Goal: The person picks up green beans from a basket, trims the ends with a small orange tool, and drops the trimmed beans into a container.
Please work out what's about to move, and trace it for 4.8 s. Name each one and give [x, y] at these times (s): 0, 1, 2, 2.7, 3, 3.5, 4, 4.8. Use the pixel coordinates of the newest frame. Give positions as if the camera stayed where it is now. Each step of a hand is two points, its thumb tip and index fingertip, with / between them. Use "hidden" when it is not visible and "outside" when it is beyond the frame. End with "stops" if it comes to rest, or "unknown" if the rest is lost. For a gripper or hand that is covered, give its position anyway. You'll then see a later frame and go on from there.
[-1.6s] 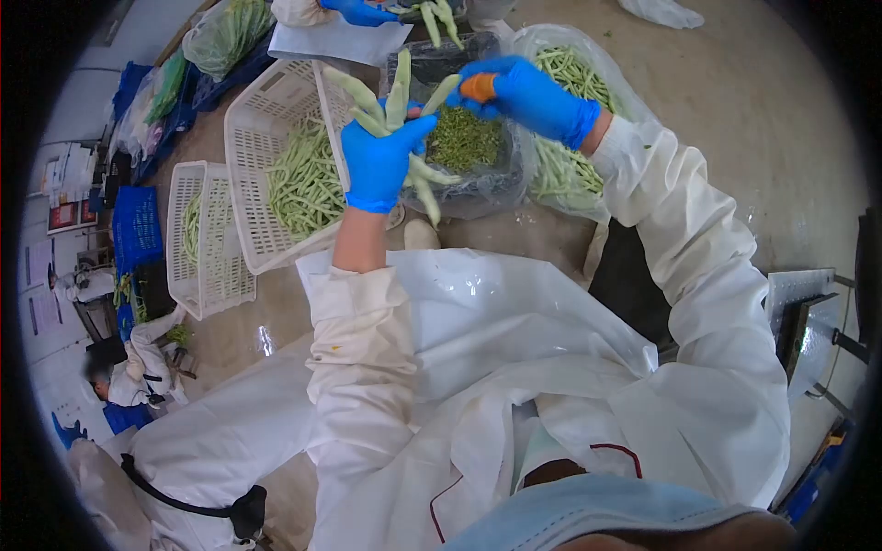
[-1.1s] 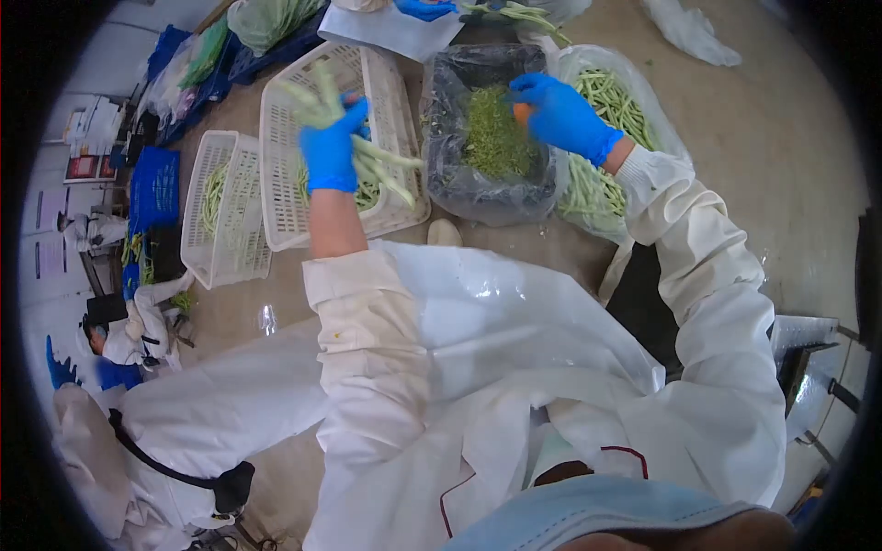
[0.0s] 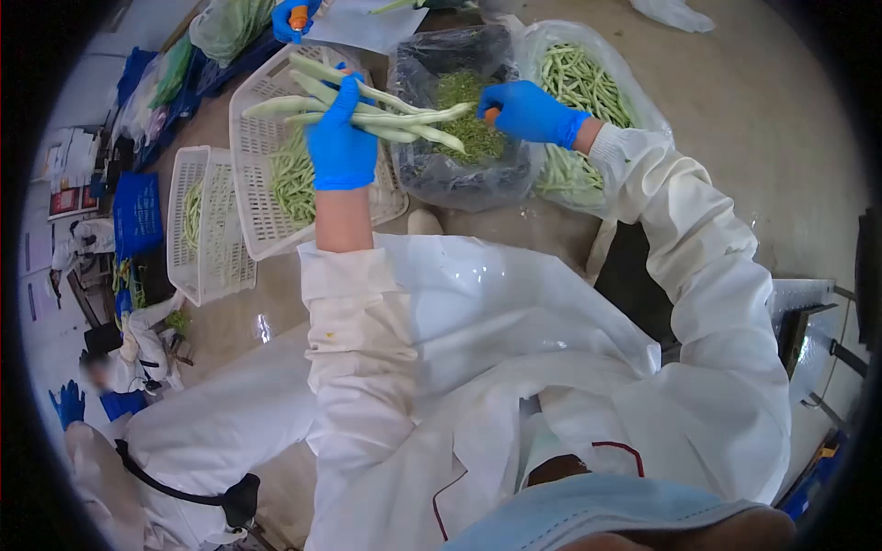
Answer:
small orange trimming tool: [492, 114] hidden [474, 87] [478, 85] [529, 109] [453, 132] [474, 108] [510, 118]
bunch of green beans: [361, 114] [377, 120] [393, 134] [404, 119] [301, 134] [342, 109] [424, 94] [306, 127]
left hand: [349, 85]/[340, 71] [388, 90]/[373, 84] [423, 119]/[420, 106] [404, 85]/[407, 75] [261, 111]/[266, 98] [302, 88]/[304, 73] [434, 106]/[423, 87] [281, 98]/[279, 86]
right hand: [495, 116]/[481, 112] [479, 183]/[482, 173] [468, 85]/[447, 70] [471, 88]/[459, 87] [531, 110]/[525, 106] [444, 139]/[445, 147] [473, 107]/[461, 97] [516, 118]/[514, 113]

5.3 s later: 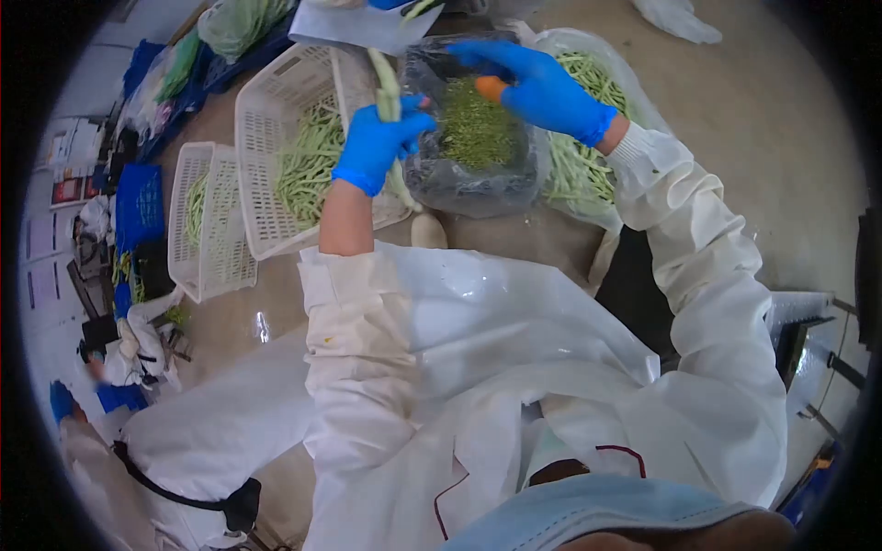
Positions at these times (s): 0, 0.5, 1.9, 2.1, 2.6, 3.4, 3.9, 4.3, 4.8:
small orange trimming tool: [489, 88] [513, 93] [469, 114] [474, 129] [471, 127] [487, 161] [599, 39] [515, 89] [496, 118]
bunch of green beans: [390, 124] [432, 109] [367, 108] [384, 117] [376, 128] [407, 135] [344, 153] [391, 123] [454, 122]
left hand: [427, 121]/[426, 104] [448, 119]/[444, 109] [337, 82]/[353, 70] [385, 85]/[394, 85] [366, 94]/[380, 86] [419, 108]/[426, 93] [363, 164]/[365, 160] [411, 125]/[399, 122] [463, 134]/[455, 116]
right hand: [487, 83]/[461, 54] [511, 89]/[497, 78] [459, 115]/[447, 117] [469, 129]/[456, 122] [471, 124]/[439, 104] [490, 159]/[476, 151] [600, 37]/[598, 31] [517, 90]/[503, 71] [499, 113]/[488, 102]

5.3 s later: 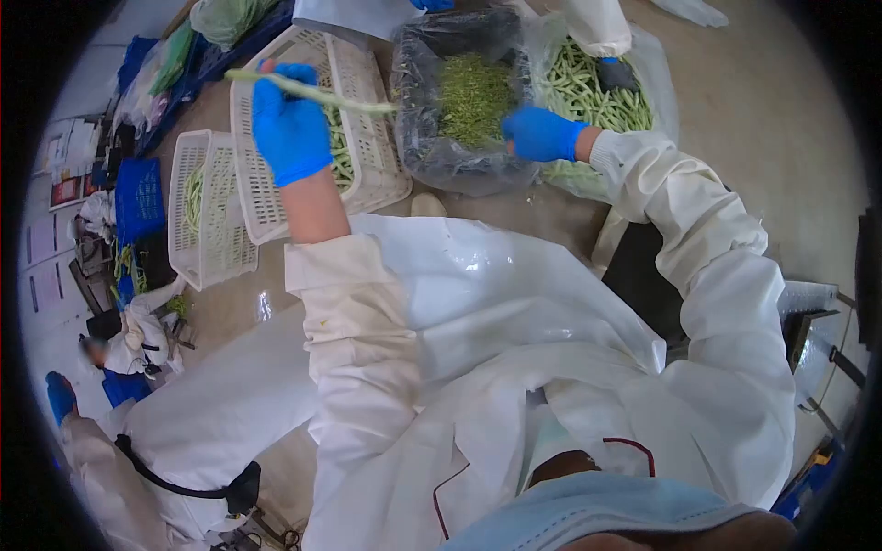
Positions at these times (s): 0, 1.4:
small orange trimming tool: [510, 147] [528, 65]
left hand: [266, 87]/[269, 66] [307, 102]/[267, 115]
right hand: [515, 144]/[515, 139] [534, 61]/[519, 29]

